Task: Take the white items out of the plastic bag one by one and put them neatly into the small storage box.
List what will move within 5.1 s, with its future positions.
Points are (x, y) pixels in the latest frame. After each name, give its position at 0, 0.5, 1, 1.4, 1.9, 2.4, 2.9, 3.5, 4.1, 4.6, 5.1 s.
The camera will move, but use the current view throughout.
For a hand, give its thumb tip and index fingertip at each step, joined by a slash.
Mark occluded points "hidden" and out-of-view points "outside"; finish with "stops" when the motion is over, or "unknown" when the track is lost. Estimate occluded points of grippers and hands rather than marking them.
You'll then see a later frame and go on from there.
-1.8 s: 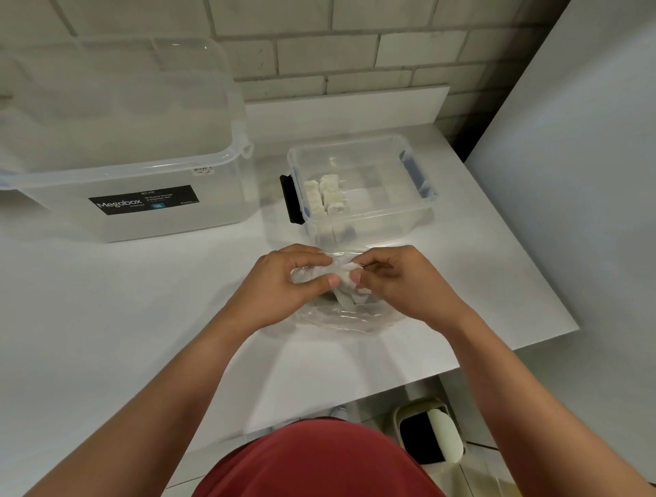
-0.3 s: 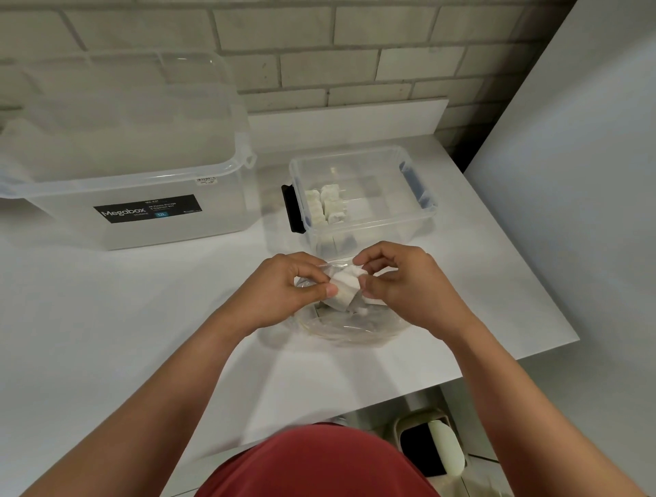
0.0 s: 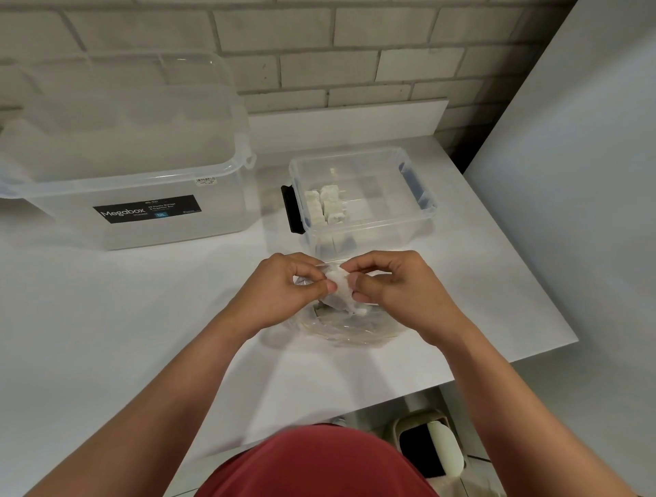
clear plastic bag: (348, 317) (350, 313) (357, 303) (356, 296) (356, 295) (356, 294) (355, 292) (346, 293) (343, 297) (346, 307) (342, 307)
white tea bag: (340, 287) (346, 286) (373, 176) (350, 217) (351, 198) (350, 194) stops
left hand: (331, 285)/(332, 286) (339, 284)/(337, 266) (314, 289)/(327, 268) (313, 282)/(325, 263) (315, 279)/(327, 260) (316, 276)/(327, 258) (314, 276)/(326, 255) (296, 291)/(325, 247) (290, 298)/(329, 262) (309, 321)/(330, 270) (322, 320)/(330, 275)
right hand: (352, 276)/(343, 271) (348, 276)/(344, 269) (385, 167)/(378, 162) (355, 206)/(349, 208) (358, 191)/(354, 191) (352, 181)/(366, 196) (361, 194)/(372, 194) (362, 295)/(348, 293) (331, 302)/(342, 298) (360, 302)/(356, 301) (349, 307)/(338, 304)

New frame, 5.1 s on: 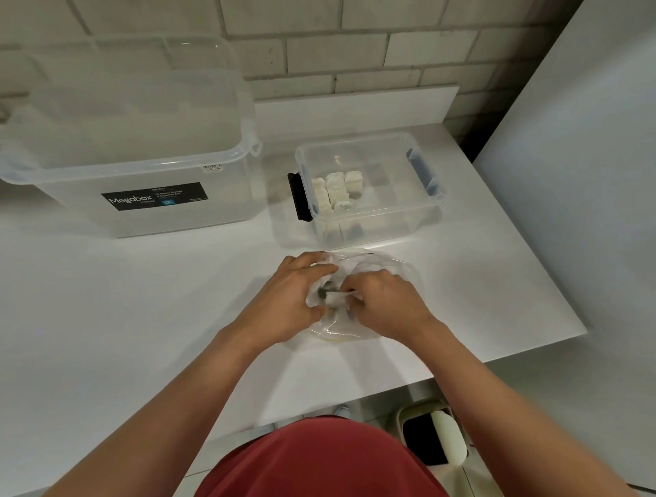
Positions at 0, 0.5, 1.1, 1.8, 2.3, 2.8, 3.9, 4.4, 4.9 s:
clear plastic bag: (348, 295) (348, 308) (353, 304) (359, 316) (359, 289) (361, 275) (352, 279) (343, 297) (339, 297)
white tea bag: (339, 298) (346, 281) (365, 284) (352, 289) (389, 159) (364, 192) (356, 194) stops
left hand: (328, 308)/(337, 263) (332, 279)/(333, 276) (330, 280)/(325, 285) (348, 300)/(347, 286) (322, 281)/(333, 256) (323, 274)/(338, 251) (296, 274)/(334, 259) (312, 301)/(327, 260) (307, 303)/(323, 271)
right hand: (355, 295)/(344, 292) (354, 281)/(353, 273) (376, 273)/(365, 260) (359, 283)/(352, 269) (406, 151)/(402, 143) (368, 184)/(365, 182) (381, 293)/(372, 294) (366, 307)/(362, 260) (364, 310)/(359, 265)

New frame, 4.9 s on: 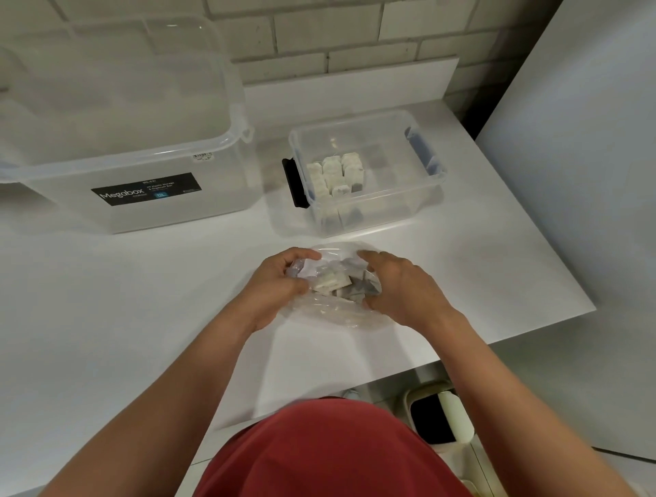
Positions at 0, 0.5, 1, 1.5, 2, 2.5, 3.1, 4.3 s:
white tea bag: hidden hidden hidden (354, 264) (360, 266) (360, 262) (368, 257) (393, 145)
white tea bag: hidden hidden hidden hidden (328, 280) (330, 266) (335, 230) (361, 182)
left hand: (307, 292)/(323, 259) (295, 278)/(317, 260) (296, 292)/(322, 263) (326, 265)/(326, 267) (331, 275)/(331, 271) (321, 251)/(325, 257) (329, 227)/(331, 217) (353, 159)/(360, 157)
right hand: (366, 297)/(360, 251) (363, 288)/(355, 251) (343, 277)/(330, 267) (364, 257)/(358, 254) (370, 260)/(366, 258) (369, 254)/(363, 255) (377, 249)/(367, 244) (405, 135)/(392, 141)

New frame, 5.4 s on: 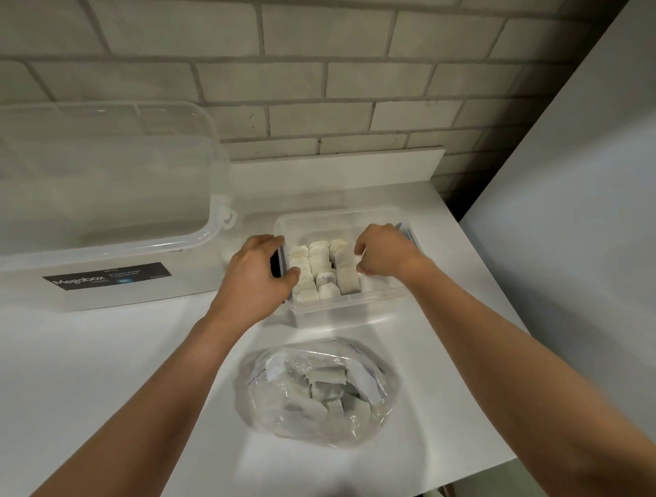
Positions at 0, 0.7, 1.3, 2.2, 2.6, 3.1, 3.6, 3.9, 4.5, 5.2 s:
white tea bag: hidden (314, 411) (305, 394) (293, 363) (292, 356) (319, 273) hidden hidden hidden hidden
white tea bag: hidden hidden hidden (340, 380) (342, 368) (382, 293) (419, 250) (409, 250) (370, 275) (346, 282)
left hand: (297, 267)/(281, 238) (296, 406)/(330, 399) (301, 393)/(296, 395) (289, 366)/(291, 361) (290, 368)/(292, 322) (309, 263)/(320, 236) (349, 277)/(355, 275) (350, 280)/(350, 273) (342, 282)/(345, 273) (291, 265)/(291, 251)
right hand: (361, 268)/(359, 255) (351, 400)/(341, 403) (337, 409)/(332, 405) (339, 383)/(332, 350) (343, 369)/(359, 354) (395, 297)/(402, 288) (433, 248)/(434, 242) (425, 249)/(425, 244) (382, 260)/(370, 261) (364, 281)/(355, 287)

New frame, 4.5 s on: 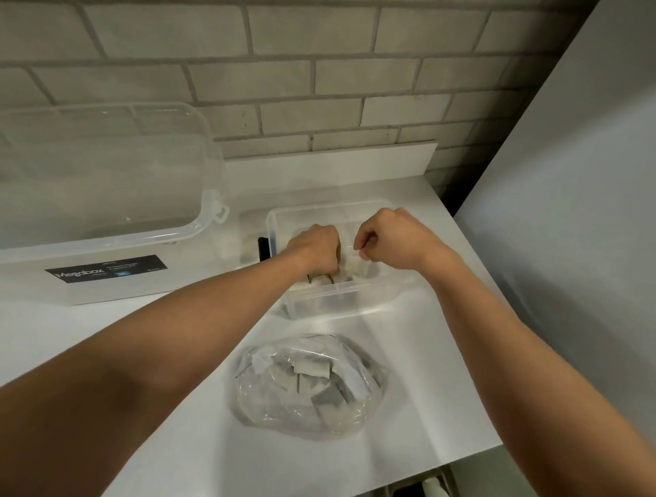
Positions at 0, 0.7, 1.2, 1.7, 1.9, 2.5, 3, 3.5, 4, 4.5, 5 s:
white tea bag: (358, 264) (337, 273) (333, 271) (333, 271) (333, 271) (333, 271) (333, 271) (333, 271) hidden hidden hidden
white tea bag: hidden hidden hidden hidden hidden hidden (300, 356) (286, 365) (353, 215) (361, 246) hidden
white tea bag: hidden hidden hidden hidden hidden hidden (319, 384) (336, 360) (388, 289) (422, 273) (391, 240)
left hand: (333, 273)/(336, 264) (281, 256)/(280, 242) (281, 295)/(277, 297) (284, 418)/(299, 363) (292, 391)/(297, 382) (309, 367)/(309, 364) (282, 354)/(284, 353) (273, 357)/(272, 358) (347, 193)/(354, 196) (350, 225)/(362, 229) (349, 207)/(361, 207)
right hand: (369, 250)/(358, 251) (354, 272)/(346, 278) (361, 262)/(364, 261) (333, 395)/(330, 368) (322, 393)/(332, 386) (340, 422)/(330, 383) (335, 381)/(321, 376) (356, 359)/(347, 354) (419, 296)/(410, 288) (452, 281)/(449, 268) (412, 235)/(405, 232)

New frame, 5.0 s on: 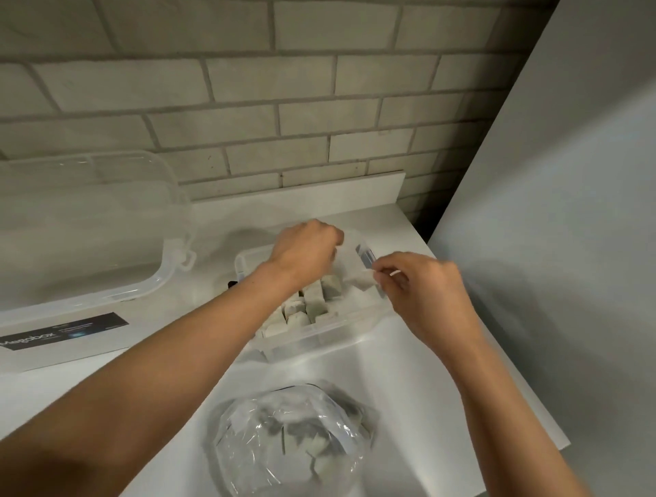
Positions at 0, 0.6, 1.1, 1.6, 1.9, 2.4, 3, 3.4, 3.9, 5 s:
clear plastic bag: (292, 443) (292, 443) (292, 443) (292, 443) (291, 444) (282, 434) (282, 432) (287, 435) stops
white tea bag: (362, 280) (335, 291) (329, 287) (329, 287) (329, 287) (329, 287) (329, 287) (329, 287) (329, 287) hidden
white tea bag: hidden hidden hidden hidden hidden hidden hidden (269, 439) (254, 418) hidden
white tea bag: hidden hidden hidden hidden hidden hidden hidden (292, 434) (282, 425) (336, 287)
left hand: (320, 246)/(332, 245) (240, 260)/(277, 235) (246, 259)/(279, 236) (282, 439)/(273, 442) (251, 471)/(272, 410) (261, 438)/(260, 420) (262, 428)/(260, 421) (287, 457)/(286, 428) (246, 437)/(252, 414) (272, 352)/(265, 322)
right hand: (381, 274)/(374, 272) (343, 266)/(333, 271) (340, 258)/(335, 251) (312, 441)/(296, 443) (331, 444)/(316, 418) (293, 447)/(295, 420) (299, 450)/(291, 428) (294, 450)/(286, 429) (284, 422)/(282, 403) (347, 268)/(339, 273)

